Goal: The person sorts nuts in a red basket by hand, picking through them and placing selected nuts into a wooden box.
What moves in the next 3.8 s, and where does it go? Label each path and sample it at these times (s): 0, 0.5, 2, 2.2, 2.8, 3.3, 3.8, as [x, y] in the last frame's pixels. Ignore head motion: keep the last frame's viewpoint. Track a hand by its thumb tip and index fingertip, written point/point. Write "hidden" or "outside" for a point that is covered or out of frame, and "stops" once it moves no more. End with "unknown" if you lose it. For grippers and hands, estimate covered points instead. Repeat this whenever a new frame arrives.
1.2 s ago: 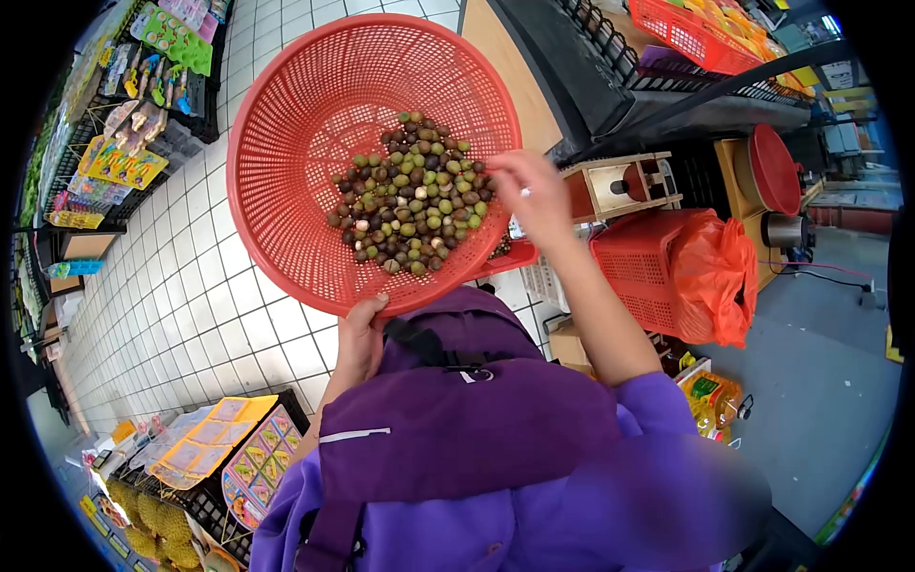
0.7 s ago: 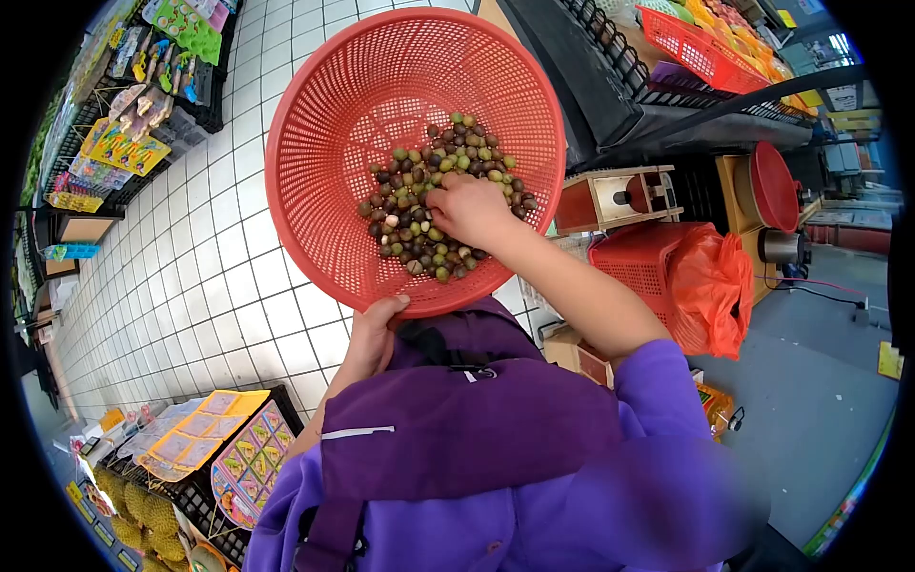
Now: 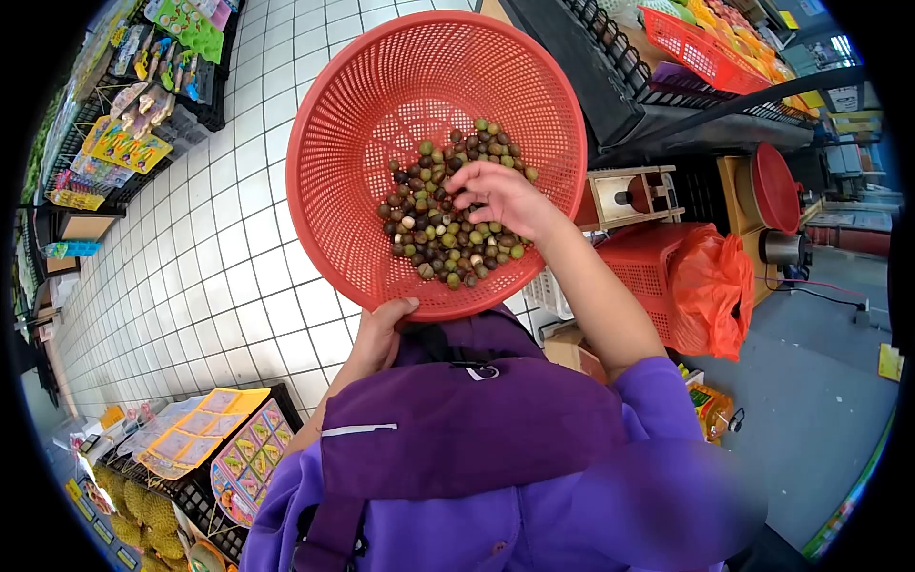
round red plastic basket of nuts: [436, 164] [441, 172] [417, 166] [422, 175] [429, 173] [446, 171] [429, 166]
right hand: [469, 175]/[457, 177] [446, 251]/[453, 226] [389, 229]/[388, 223] [395, 235]/[390, 230] [413, 216]/[415, 215] [401, 238]/[398, 234] [475, 257]/[486, 242]

